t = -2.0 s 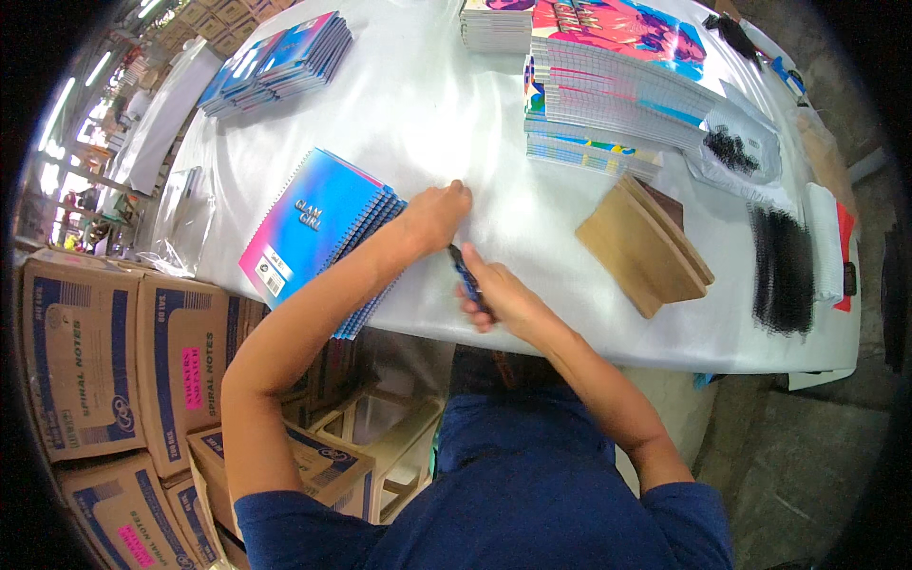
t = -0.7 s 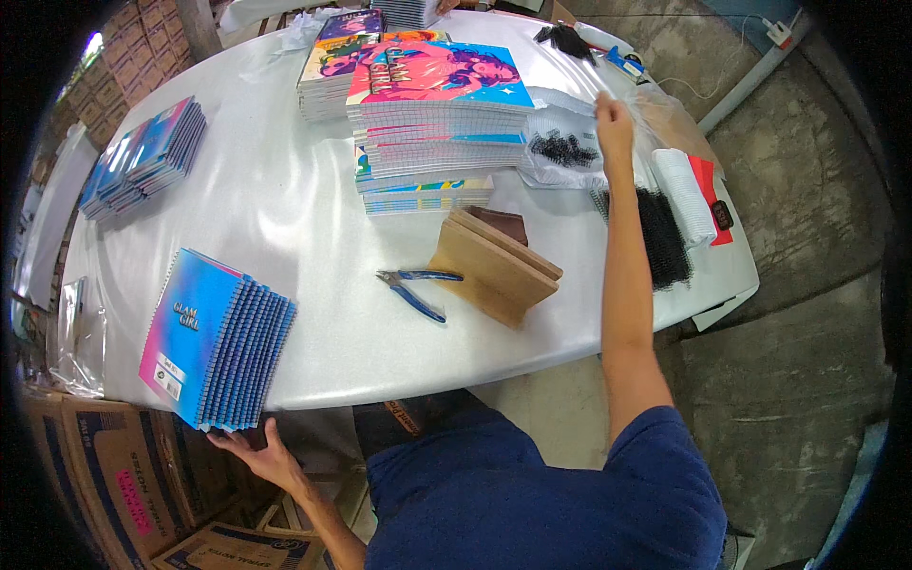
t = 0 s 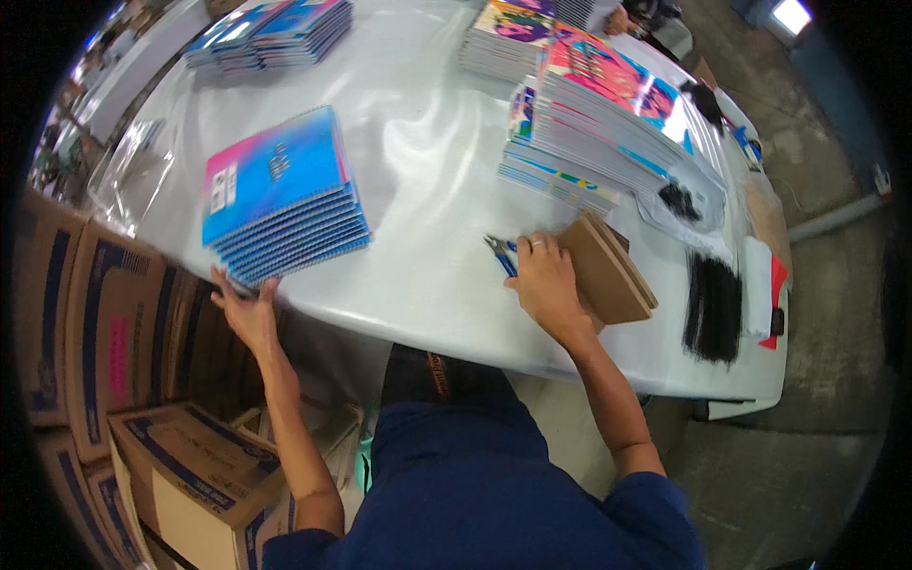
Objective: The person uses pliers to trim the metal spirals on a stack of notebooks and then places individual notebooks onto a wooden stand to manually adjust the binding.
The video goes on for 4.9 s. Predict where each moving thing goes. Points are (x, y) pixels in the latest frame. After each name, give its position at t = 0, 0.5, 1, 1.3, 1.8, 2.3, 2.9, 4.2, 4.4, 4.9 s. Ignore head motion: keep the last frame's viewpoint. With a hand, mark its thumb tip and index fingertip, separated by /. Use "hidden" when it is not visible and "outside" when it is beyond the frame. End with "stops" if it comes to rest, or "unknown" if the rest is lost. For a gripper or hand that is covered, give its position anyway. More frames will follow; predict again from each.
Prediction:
blue-handled pliers: (503, 252) (484, 241) (367, 144) (375, 160) (376, 168) (380, 179) (376, 185) (382, 196) (381, 211) (387, 205)
left hand: (273, 277)/(214, 266) (257, 257)/(200, 252) (324, 188)/(312, 166) (324, 187)/(314, 165) (328, 200)/(314, 164) (332, 204)/(315, 160) (333, 213)/(314, 159) (342, 227)/(313, 157) (340, 227)/(313, 157) unknown
right hand: (513, 270)/(518, 244) (480, 266)/(479, 234) (381, 152)/(339, 158) (386, 162)/(352, 160) (388, 164)/(347, 167) (390, 179)/(350, 181) (381, 184)/(347, 185) (390, 197)/(358, 203) (394, 217)/(378, 211) (396, 205)/(370, 207)

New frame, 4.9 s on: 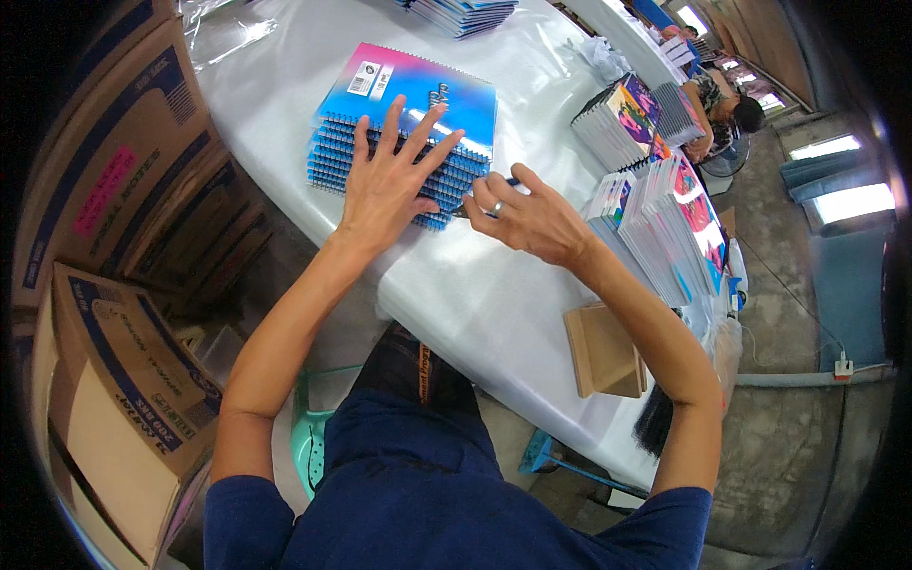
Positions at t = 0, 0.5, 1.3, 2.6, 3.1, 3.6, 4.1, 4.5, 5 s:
blue-handled pliers: (473, 205) (473, 205) (471, 211) (475, 202) (446, 228) (489, 262) (531, 277) stops
stack of blue spiral notebooks: (403, 128) (403, 128) (403, 128) (403, 128) (403, 128) (394, 132) (460, 110) (507, 71) (515, 45)
right hand: (499, 215)/(479, 204) (492, 220)/(480, 209) (491, 221)/(474, 212) (479, 230)/(461, 221) (472, 256)/(472, 241) (475, 293)/(493, 246) (474, 192)/(513, 173) (465, 238)/(481, 207) (459, 253)/(466, 219)

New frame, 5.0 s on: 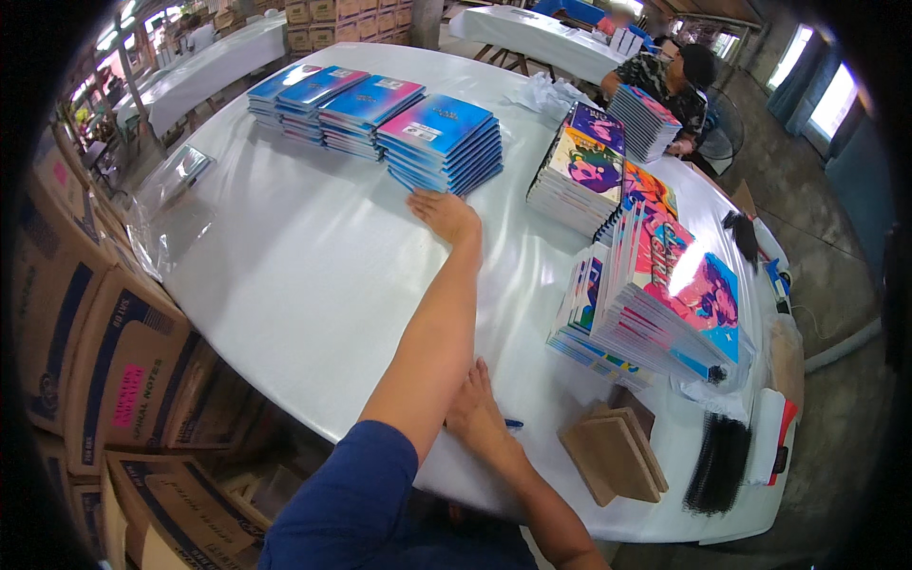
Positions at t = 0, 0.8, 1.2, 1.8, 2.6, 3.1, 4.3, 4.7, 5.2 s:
blue-handled pliers: (507, 423) (507, 423) (507, 423) (507, 423) (507, 423) (504, 446) (687, 498) stops
stack of blue spiral notebooks: (440, 142) (438, 140) (434, 136) (425, 131) (408, 123) (431, 135) stops
pink and blue Glam Girl notebook: (688, 278) (688, 278) (688, 278) (688, 278) (688, 278) (698, 282) (714, 276) (644, 458) (626, 441)
left hand: (456, 196)/(413, 189) (480, 187)/(483, 174) (472, 175)/(473, 167) (470, 168)/(467, 163) (439, 159)/(441, 150) (639, 226)/(602, 210) (598, 168)/(600, 153) (547, 407)/(557, 387) (547, 410)/(557, 395)
right hand: (443, 397)/(441, 360) (431, 396)/(441, 359) (435, 402)/(442, 365) (439, 404)/(445, 366) (435, 404)/(443, 368) (467, 454)/(475, 428) (608, 445)/(628, 401) (634, 463)/(656, 434) (614, 466)/(625, 450)

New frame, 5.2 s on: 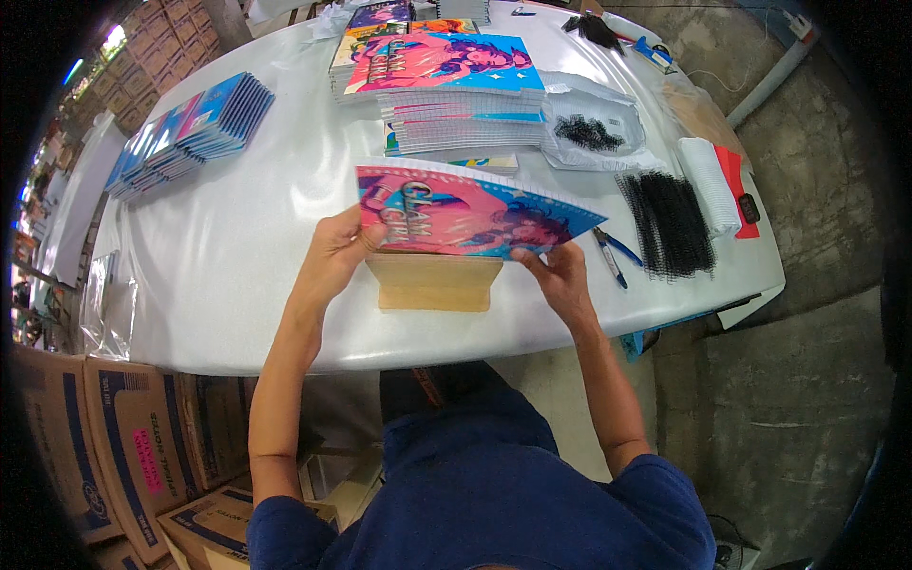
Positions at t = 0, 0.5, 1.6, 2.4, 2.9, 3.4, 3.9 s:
dark brown pad: (515, 208) (515, 208) (515, 208) (515, 208) (515, 208) (489, 207) (504, 225)
pink and blue Glam Girl notebook: (467, 212) (417, 247) (423, 247) (412, 252) (410, 252) (404, 259) (420, 250)
black spiral coil: hidden hidden (543, 231) (511, 254) (507, 255) (530, 268) (552, 253)
left hand: (381, 231)/(391, 216) (371, 280)/(311, 227) (489, 247)/(494, 200) (498, 261)/(512, 210) (498, 267)/(511, 212) (509, 282)/(520, 218) (478, 262)/(479, 169)
right hand: (512, 256)/(513, 236) (475, 283)/(485, 242) (533, 234)/(528, 216) (525, 260)/(525, 241) (516, 269)/(527, 254) (492, 238)/(503, 209) (537, 240)/(503, 221)

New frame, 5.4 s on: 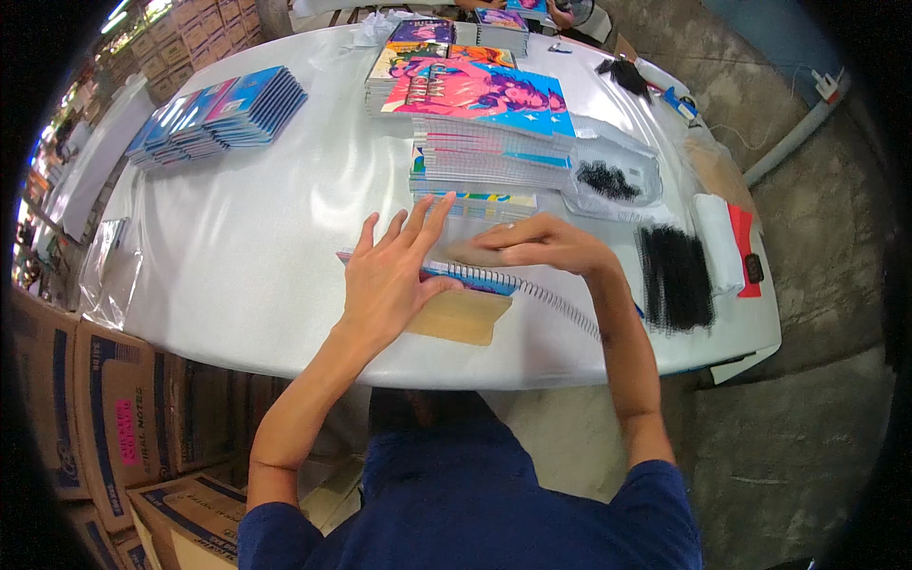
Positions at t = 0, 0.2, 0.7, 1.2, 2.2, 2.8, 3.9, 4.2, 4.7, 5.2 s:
blue-handled pliers: (621, 300) (621, 300) (621, 300) (621, 300) (621, 300) (611, 293) (554, 282) (578, 284) stops
dark brown pad: (476, 254) (460, 251) (441, 239) (432, 230) (447, 235) (496, 258) stops
pink and blue Glam Girl notebook: (432, 275) (434, 275) (435, 272) (436, 271) (441, 273) (422, 268) (361, 245) (260, 252) (269, 275) (269, 275)
pink and blue Glam Girl notebook: (480, 94) (480, 94) (480, 94) (480, 94) (480, 94) (480, 94) (480, 94) (480, 94) (510, 94) (484, 228)
black spiral coil: (524, 286) (526, 279) (500, 272) (473, 267) (447, 264) (468, 297) (360, 212) (298, 246) hidden hidden
left hand: (448, 288)/(448, 193) (442, 286)/(438, 188) (412, 279)/(379, 180) (398, 263)/(345, 202) (382, 253)/(385, 215) (451, 340)/(457, 282) (327, 263)/(311, 212) (287, 310)/(281, 262) (343, 246)/(328, 187) (394, 219)/(415, 165)
right hand: (506, 267)/(479, 251) (488, 266)/(463, 250) (468, 255)/(449, 240) (459, 243)/(435, 233) (469, 246)/(461, 234) (598, 310)/(614, 285) (552, 295)/(547, 280) (584, 197)/(587, 196) (572, 103)/(588, 104) (552, 267)/(561, 261)

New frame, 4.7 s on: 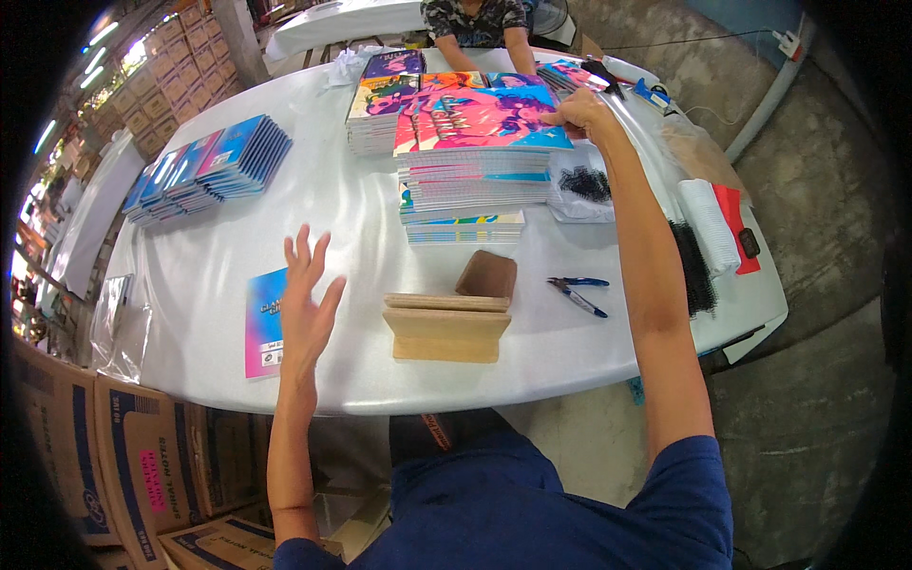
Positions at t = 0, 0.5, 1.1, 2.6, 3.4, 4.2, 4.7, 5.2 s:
dark brown pad: (487, 275) (487, 275) (487, 275) (487, 275) (487, 275) (499, 256) (532, 289) (489, 284)
pink and blue Glam Girl notebook: (482, 118) (471, 253) (487, 293) (445, 302) (435, 308) (435, 308) (439, 304) (440, 303)
black spiral coil: hidden hidden hidden (570, 287) (528, 327) (547, 329) (557, 310) (540, 307)
left hand: (344, 286)/(324, 232) (386, 256)/(400, 202) (406, 297)/(410, 250) (501, 304)/(498, 239) (522, 330)/(530, 276) (521, 336)/(540, 272) (495, 317)/(495, 227) (481, 319)/(474, 227)
right hand: (543, 116)/(558, 115) (543, 278)/(551, 271) (525, 319)/(524, 309) (559, 284)/(557, 270) (534, 320)/(535, 323) (479, 283)/(493, 261) (555, 295)/(513, 279) (536, 286)/(496, 274)

